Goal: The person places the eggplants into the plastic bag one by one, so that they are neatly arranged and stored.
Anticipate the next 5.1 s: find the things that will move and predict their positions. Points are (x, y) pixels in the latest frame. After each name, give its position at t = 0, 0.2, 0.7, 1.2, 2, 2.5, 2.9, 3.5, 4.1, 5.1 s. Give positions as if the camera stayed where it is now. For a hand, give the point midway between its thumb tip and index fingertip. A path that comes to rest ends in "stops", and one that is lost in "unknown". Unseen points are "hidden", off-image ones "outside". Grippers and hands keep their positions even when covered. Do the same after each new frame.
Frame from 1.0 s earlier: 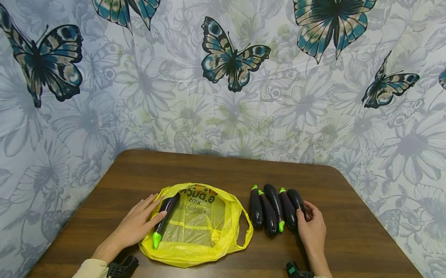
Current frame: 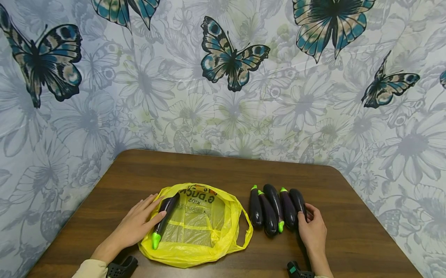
dark purple eggplant with green stem: (299, 203) (299, 203) (299, 203) (300, 203) (301, 201) (300, 199) (299, 198) (297, 197) (296, 196) (293, 196)
right hand: (307, 210) (306, 210) (306, 211) (307, 210) (307, 206) (307, 205) (306, 205) (305, 203) (304, 202) (302, 202)

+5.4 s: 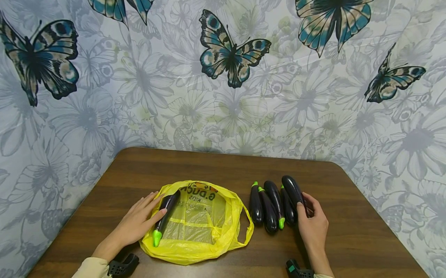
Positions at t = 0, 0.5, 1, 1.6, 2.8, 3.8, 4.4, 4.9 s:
dark purple eggplant with green stem: (295, 193) (294, 193) (293, 193) (291, 193) (285, 193) (278, 193) (274, 194) (270, 194)
right hand: (303, 199) (302, 199) (301, 199) (299, 199) (292, 198) (286, 199) (281, 200) (278, 201)

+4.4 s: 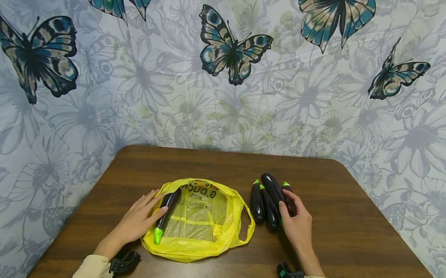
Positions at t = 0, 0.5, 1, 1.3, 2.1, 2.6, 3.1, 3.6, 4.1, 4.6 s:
dark purple eggplant with green stem: (275, 192) (271, 192) (269, 192) (267, 192) (263, 192) (259, 193) (258, 193) (257, 193) (256, 193) (253, 194)
right hand: (283, 198) (279, 199) (276, 199) (274, 199) (270, 199) (267, 200) (265, 199) (264, 199) (263, 200) (260, 201)

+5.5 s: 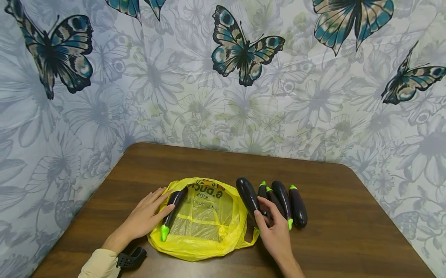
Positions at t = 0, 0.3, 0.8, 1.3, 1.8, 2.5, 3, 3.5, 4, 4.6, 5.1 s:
dark purple eggplant with green stem: (250, 198) (245, 201) (239, 204) (233, 205) (230, 205) (226, 205) (219, 206) (214, 206) (210, 206) (205, 205) (201, 205)
right hand: (256, 206) (252, 207) (244, 209) (240, 209) (236, 209) (230, 207) (224, 209) (218, 209) (212, 208) (207, 208) (203, 207)

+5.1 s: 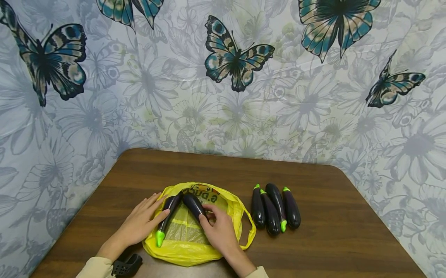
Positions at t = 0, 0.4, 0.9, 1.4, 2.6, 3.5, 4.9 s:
dark purple eggplant with green stem: (197, 209) (189, 213) (181, 212) (181, 212) (179, 214) stops
right hand: (198, 212) (192, 214) (186, 217) (186, 216) (183, 221) (186, 222) (198, 218)

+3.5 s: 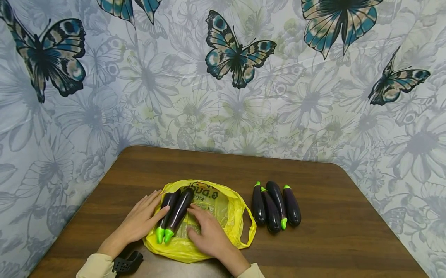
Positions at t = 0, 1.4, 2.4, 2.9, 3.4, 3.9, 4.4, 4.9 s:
right hand: (186, 219) (198, 215) (213, 215) (218, 214) (224, 211) (230, 209) (238, 206) (246, 203)

